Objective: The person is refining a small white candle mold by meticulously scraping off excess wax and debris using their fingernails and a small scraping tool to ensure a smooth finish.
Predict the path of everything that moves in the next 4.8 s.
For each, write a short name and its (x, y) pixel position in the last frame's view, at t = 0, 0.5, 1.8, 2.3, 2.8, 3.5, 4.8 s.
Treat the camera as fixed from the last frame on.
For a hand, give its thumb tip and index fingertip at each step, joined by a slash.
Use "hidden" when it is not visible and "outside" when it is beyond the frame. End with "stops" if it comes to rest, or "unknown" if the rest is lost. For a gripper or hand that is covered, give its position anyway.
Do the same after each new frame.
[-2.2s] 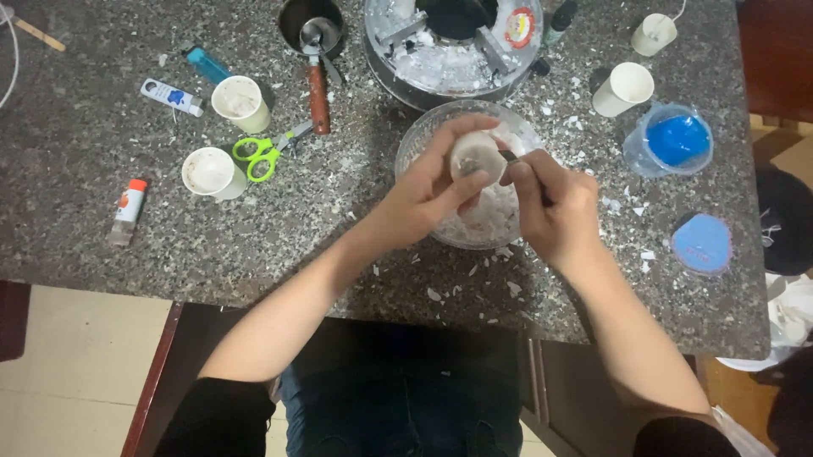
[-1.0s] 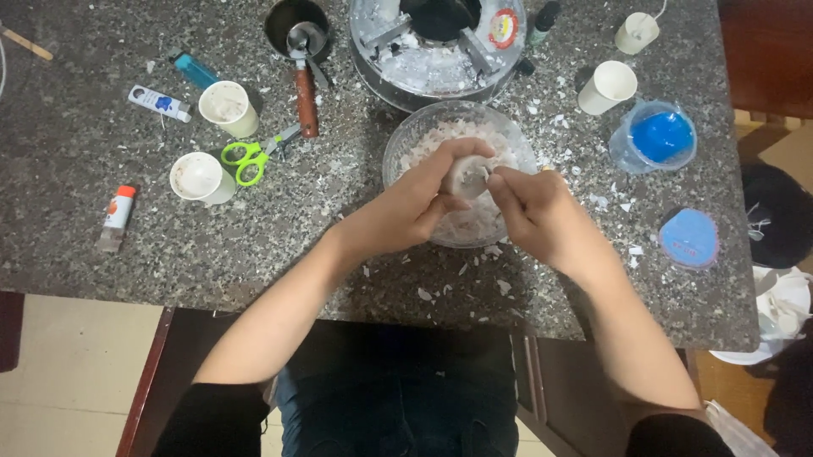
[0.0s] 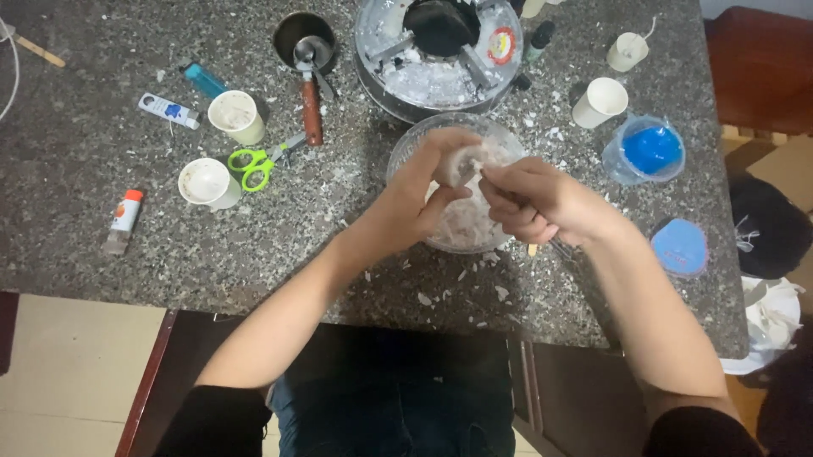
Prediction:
small white wax candle: (462, 165) (448, 158) (456, 168) (462, 166) (458, 174) (462, 177) (453, 184)
small metal scraping blade: (479, 164) (478, 148) (468, 180) (486, 154) (481, 162) (477, 175) (475, 178)
left hand: (464, 186)/(475, 141) (469, 185)/(456, 133) (470, 194)/(458, 146) (460, 177)/(476, 125) (460, 190)/(471, 151) (461, 187)/(480, 160) (434, 161)/(473, 163)
right hand: (490, 164)/(518, 212) (488, 157)/(475, 184) (473, 175)/(489, 227) (492, 158)/(488, 198) (484, 167)/(493, 214) (485, 172)/(508, 226) (475, 179)/(495, 216)

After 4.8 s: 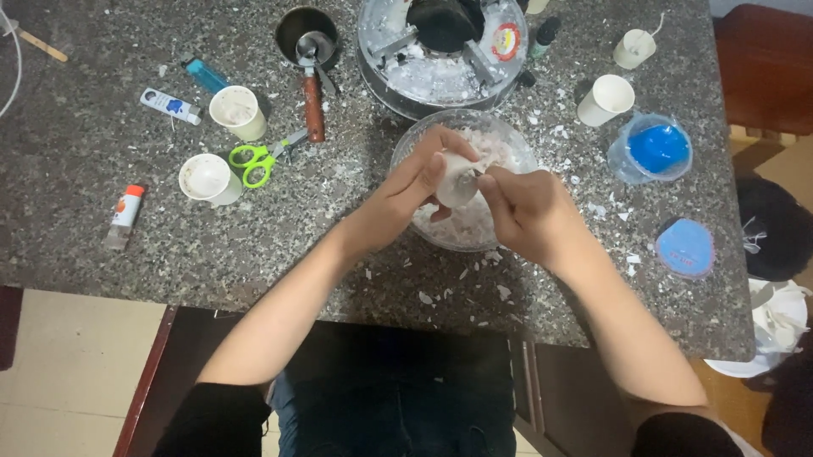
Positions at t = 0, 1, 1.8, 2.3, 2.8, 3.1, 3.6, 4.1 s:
small white wax candle: (456, 180) (453, 161) (457, 158) (463, 160) (464, 157) (458, 164) (469, 180) (451, 156)
small metal scraping blade: (479, 175) (479, 162) (485, 161) (476, 162) (473, 160) (480, 164) (477, 177) (530, 125)
left hand: (437, 156)/(477, 160) (450, 156)/(475, 142) (474, 176)/(476, 134) (478, 175)/(477, 135) (476, 177)/(474, 135) (470, 180)/(476, 145) (482, 196)/(493, 161) (456, 164)/(470, 133)
right hand: (479, 176)/(498, 213) (483, 159)/(498, 211) (477, 172)/(480, 157) (472, 176)/(477, 161) (472, 181)/(478, 162) (471, 183)/(480, 164) (475, 194)/(484, 183) (525, 152)/(508, 132)

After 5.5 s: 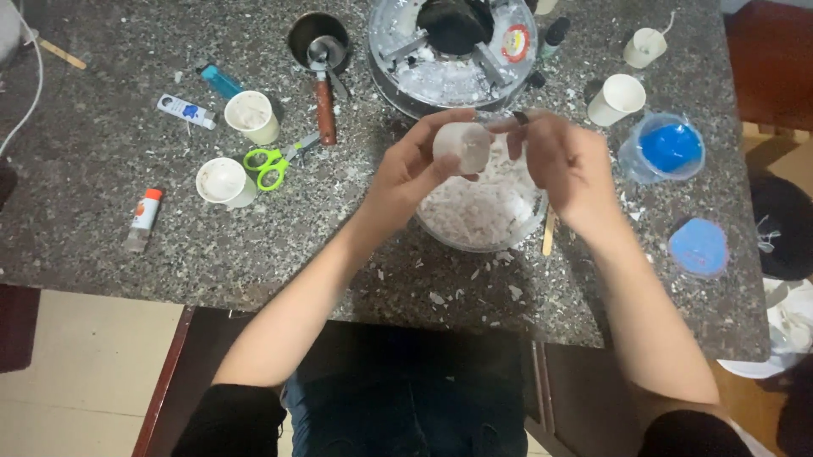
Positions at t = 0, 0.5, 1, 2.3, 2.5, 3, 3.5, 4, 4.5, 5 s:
small white wax candle: (462, 147) (461, 138) (465, 148) (459, 138) (457, 130) (452, 156) (451, 133) (434, 135) (439, 145) (451, 147)
small metal scraping blade: (521, 119) (482, 158) (481, 171) (496, 150) hidden hidden hidden hidden (476, 169) (476, 174)
left hand: (462, 162)/(472, 113) (456, 154)/(457, 99) (476, 175)/(472, 122) (480, 167)/(458, 98) (476, 155)/(450, 96) (468, 180)/(446, 125) (476, 158)/(442, 98) (461, 160)/(439, 102) (472, 175)/(422, 89) (481, 181)/(434, 102)
right hand: (501, 151)/(493, 156) (491, 167)/(487, 118) (491, 178)/(487, 135) (492, 168)/(490, 144) (503, 177)/(486, 162) (503, 158)/(481, 144) (569, 121)/(568, 98) (501, 159)/(480, 156) (478, 174)/(467, 151) (489, 181)/(482, 144)

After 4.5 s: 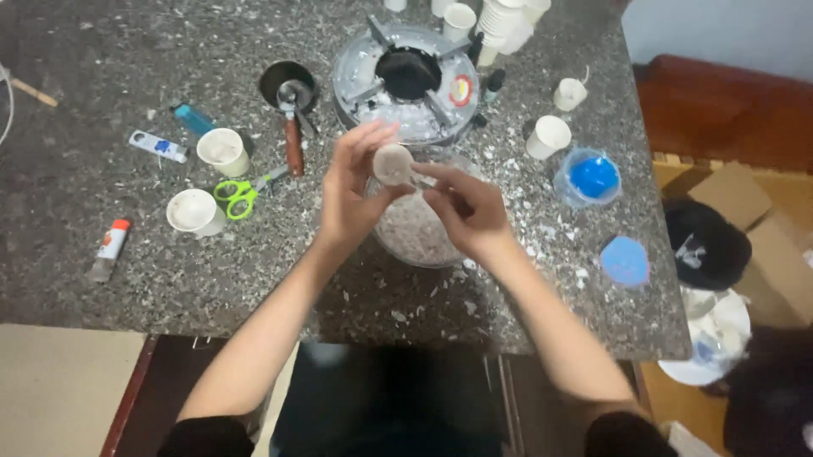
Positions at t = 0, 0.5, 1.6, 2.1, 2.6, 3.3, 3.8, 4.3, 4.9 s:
small white wax candle: (393, 165) (402, 166) (418, 178) (411, 185) (411, 180) (420, 201) (413, 186) (411, 185) (429, 154)
small metal scraping blade: (426, 185) (427, 190) (429, 198) (430, 199) (437, 183) (442, 207) (451, 196) (444, 188) (440, 169)
left hand: (422, 191)/(375, 119) (430, 195)/(386, 129) (431, 201)/(418, 144) (426, 209)/(423, 158) (429, 205)/(420, 155) (429, 224)/(431, 175) (430, 216)/(419, 162) (432, 214)/(426, 147) (413, 140)/(442, 133)
right hand: (427, 189)/(417, 170) (438, 196)/(430, 164) (439, 207)/(430, 161) (439, 208)/(430, 176) (450, 189)/(438, 203) (449, 202)/(446, 226) (459, 189)/(448, 216) (445, 196)/(437, 181) (449, 178)/(442, 145)

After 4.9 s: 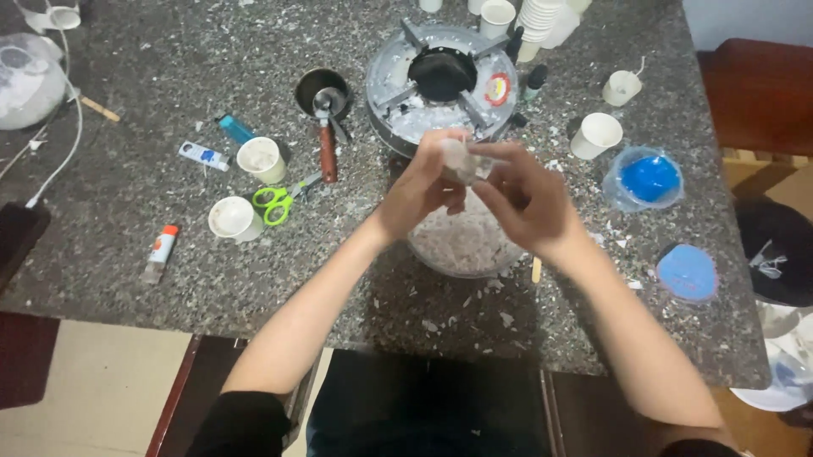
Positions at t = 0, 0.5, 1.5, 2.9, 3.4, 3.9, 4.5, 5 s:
small white wax candle: (459, 163) (456, 172) (461, 180) (463, 183) (462, 178) (470, 188) (466, 186) (463, 181)
small metal scraping blade: (470, 178) (470, 194) (473, 205) (493, 184) (481, 197) (496, 188) (494, 189) (488, 194)
left hand: (441, 148)/(473, 139) (459, 180)/(469, 155) (456, 185)/(467, 164) (467, 188)/(470, 168) (472, 188)/(469, 164) (486, 197)/(480, 171) (480, 196)/(472, 181) (483, 198)/(469, 177)
right hand: (480, 187)/(472, 153) (477, 203)/(473, 163) (482, 213)/(478, 174) (497, 191)/(484, 171) (492, 203)/(474, 164) (505, 199)/(490, 175) (505, 198)/(494, 181) (500, 203)/(487, 180)

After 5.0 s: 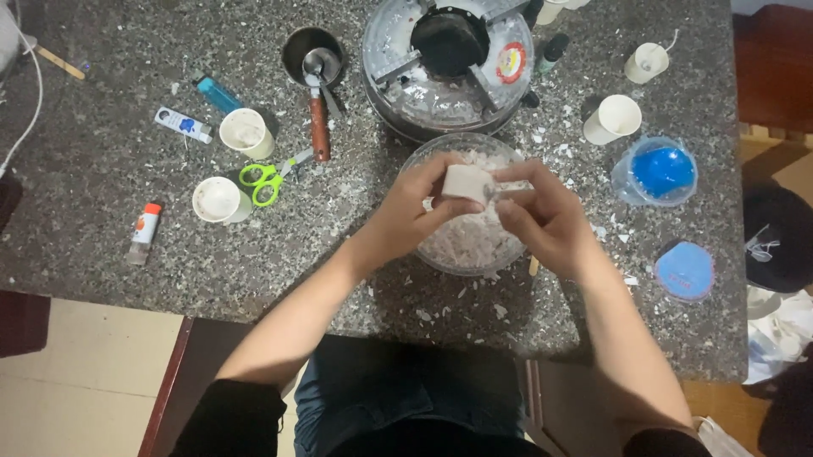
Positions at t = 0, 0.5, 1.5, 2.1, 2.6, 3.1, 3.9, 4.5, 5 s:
small metal scraping blade: (493, 193) (486, 207) (484, 207) (481, 207) (482, 204) (490, 205) (479, 210) (480, 211) (497, 197)
right hand: (505, 204)/(493, 177) (500, 213)/(488, 182) (498, 218)/(484, 176) (493, 216)/(483, 178) (494, 214)/(483, 175) (501, 217)/(485, 178) (490, 219)/(482, 177) (491, 225)/(485, 186) (508, 208)/(489, 185)

